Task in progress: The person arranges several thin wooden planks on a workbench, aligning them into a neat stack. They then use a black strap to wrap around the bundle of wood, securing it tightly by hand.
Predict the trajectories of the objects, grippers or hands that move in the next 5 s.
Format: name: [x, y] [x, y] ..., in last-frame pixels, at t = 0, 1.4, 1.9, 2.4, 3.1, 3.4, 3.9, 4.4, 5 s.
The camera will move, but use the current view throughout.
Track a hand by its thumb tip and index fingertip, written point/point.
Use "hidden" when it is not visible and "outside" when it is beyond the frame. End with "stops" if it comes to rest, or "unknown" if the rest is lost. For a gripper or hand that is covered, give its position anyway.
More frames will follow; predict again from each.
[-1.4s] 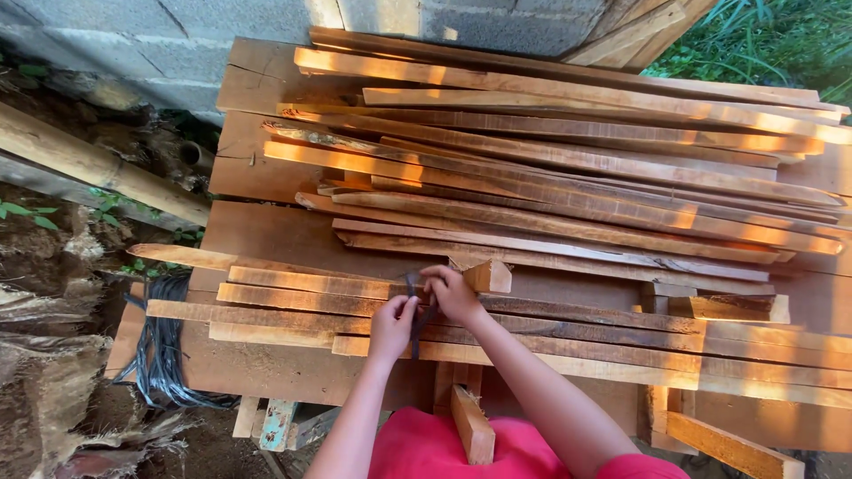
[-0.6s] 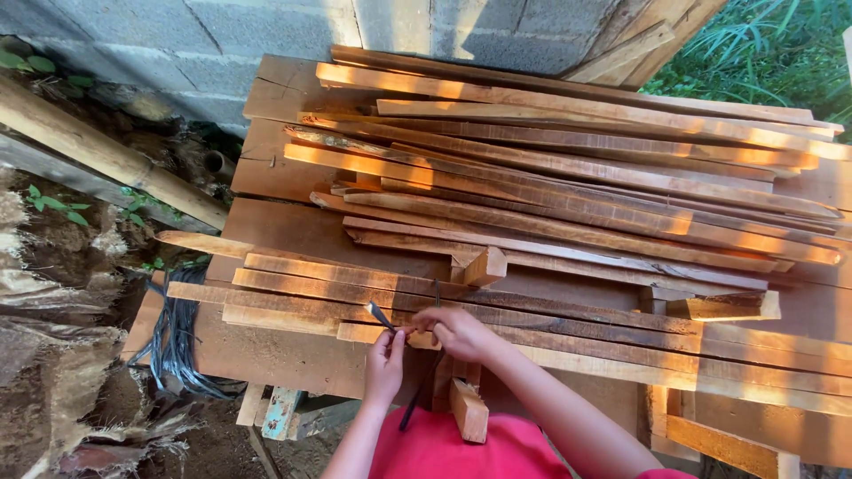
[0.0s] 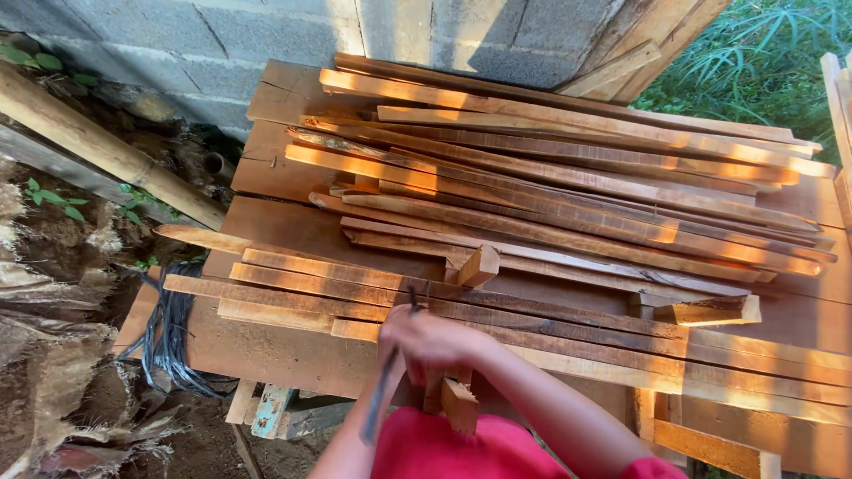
black strap: [393, 353] [417, 279] [421, 282] [422, 294] stops
left hand: [427, 324]/[425, 312] [418, 259]/[415, 269] [417, 262]/[415, 261] [421, 282]/[420, 286] [421, 285]/[420, 286] [419, 283]/[419, 286] [422, 284]/[420, 288] [422, 285]/[419, 290] [415, 288]/[417, 303]
right hand: [386, 334]/[406, 372] [417, 274]/[418, 276] [420, 261]/[422, 275] [421, 265]/[425, 261] [422, 289]/[428, 285] [427, 283]/[425, 279] [432, 274]/[430, 272] [441, 241]/[428, 252] [422, 254]/[426, 263]

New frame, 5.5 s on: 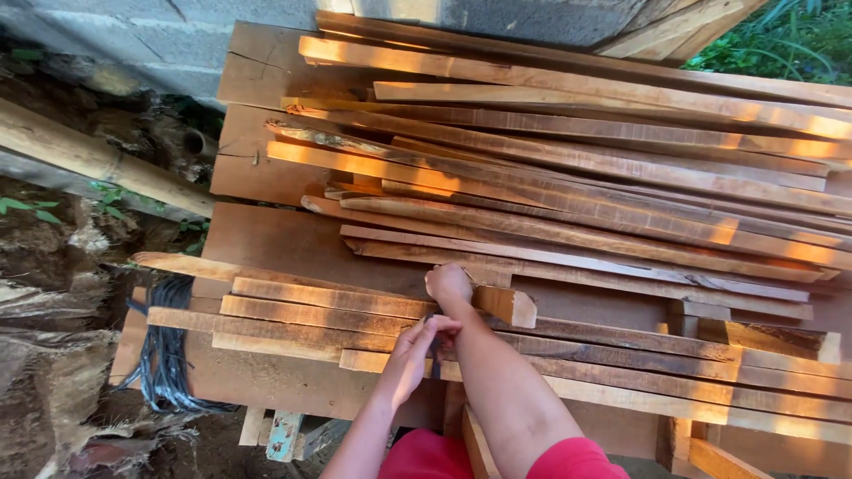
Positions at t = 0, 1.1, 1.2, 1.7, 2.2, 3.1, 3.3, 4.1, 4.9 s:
black strap: [437, 339] [444, 311] stops
left hand: [434, 323]/[461, 329] [441, 325]/[445, 350] [438, 322]/[441, 343] [443, 320]/[442, 348] [448, 323]/[446, 350] [442, 314]/[447, 331] [443, 323]/[446, 344] [450, 325]/[454, 361] [447, 324]/[454, 350]
right hand: [435, 274]/[439, 283] [443, 250]/[436, 256] [439, 255]/[442, 260] [432, 239]/[438, 236] [436, 280]/[435, 294] [443, 277]/[450, 284] [436, 275]/[446, 280] stops

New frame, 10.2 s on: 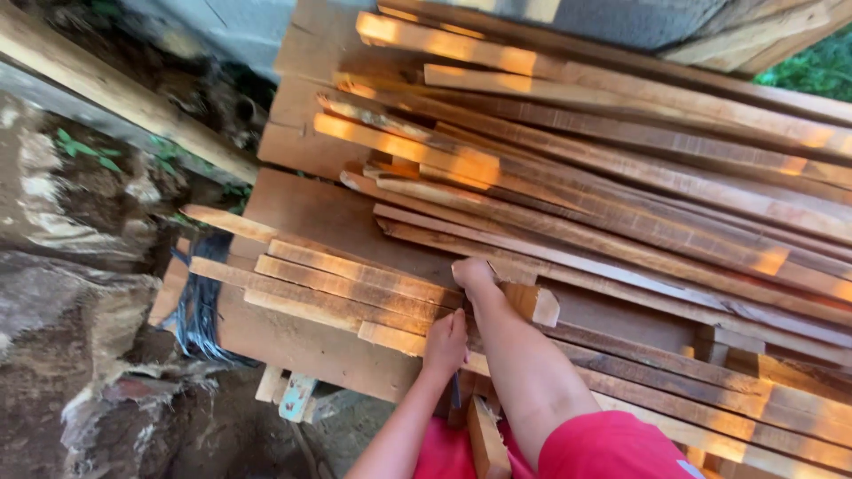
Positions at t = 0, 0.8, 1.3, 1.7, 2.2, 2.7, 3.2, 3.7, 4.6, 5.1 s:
left hand: [462, 312]/[466, 342] [465, 312]/[469, 341] [417, 283]/[421, 300] [466, 212]/[466, 226] [451, 284]/[453, 281] [459, 283]/[456, 281] [462, 289]/[462, 287] [460, 288]/[457, 289] [464, 250]/[462, 251] [477, 252]/[479, 263]
right hand: [466, 268]/[466, 277] [459, 279]/[457, 277] [468, 267]/[472, 260] [462, 278]/[458, 279] [467, 275]/[460, 277] [469, 294]/[468, 285] [472, 294]/[471, 291] [468, 293]/[473, 291] [470, 313]/[478, 321] [481, 303]/[481, 300]

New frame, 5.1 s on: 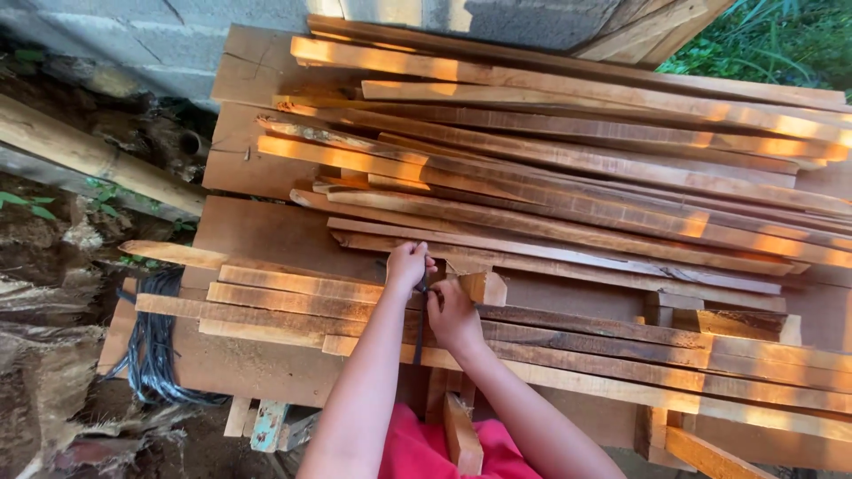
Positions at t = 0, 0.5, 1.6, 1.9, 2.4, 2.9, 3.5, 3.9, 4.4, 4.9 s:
black strap: [422, 303] [425, 299] [429, 303] [421, 304] [422, 297] [426, 296] [421, 288] [380, 292] stops
left hand: [427, 249]/[432, 259] [422, 258]/[429, 258] [432, 255]/[432, 258] [411, 269]/[415, 270] [427, 276]/[423, 279] [423, 279]/[420, 280] [425, 284]/[425, 278] [419, 343]/[401, 313] [413, 365]/[391, 336] [264, 366]/[266, 359]
right hand: [432, 294]/[432, 291] [437, 296]/[428, 298] [424, 292]/[435, 270] [429, 265]/[419, 280] [427, 253]/[418, 265] [423, 246]/[415, 257] [422, 259]/[418, 253] [432, 356]/[434, 317] [428, 359]/[424, 321] [307, 328]/[303, 299]

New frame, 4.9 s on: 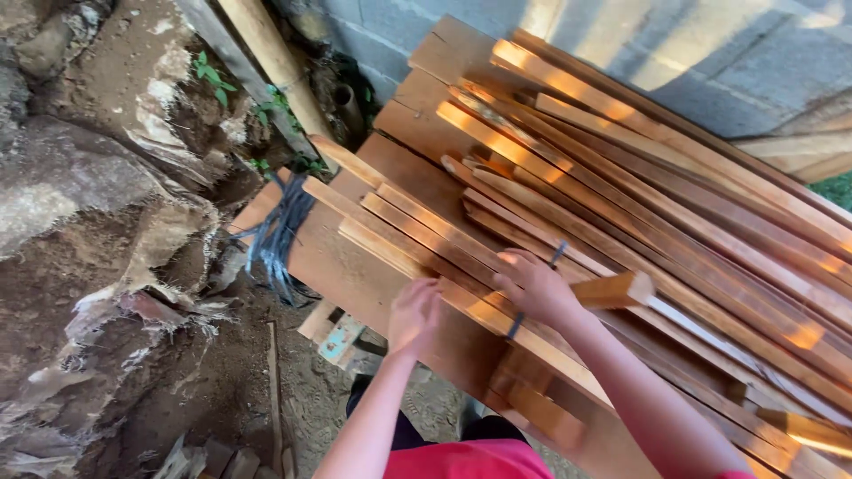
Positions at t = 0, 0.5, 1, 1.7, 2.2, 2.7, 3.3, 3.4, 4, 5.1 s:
black strap: hidden hidden [307, 202] [468, 222] [605, 337] [661, 374] [705, 411] [709, 416] [721, 434] [724, 406]
left hand: [439, 297]/[443, 292] [299, 219]/[291, 209] [312, 220]/[307, 216] [448, 236]/[448, 239] [598, 334]/[591, 327] [663, 379]/[652, 369] [669, 428]/[660, 383] [673, 429]/[663, 383] [636, 461]/[669, 390] [626, 443]/[681, 413]
right hand: [500, 284]/[500, 259] [312, 218]/[315, 215] [307, 196]/[313, 204] [467, 224]/[464, 238] [598, 339]/[589, 343] [660, 379]/[653, 367] [695, 438]/[694, 439] [699, 438]/[699, 437] [714, 445]/[717, 444] [724, 410]/[724, 414]

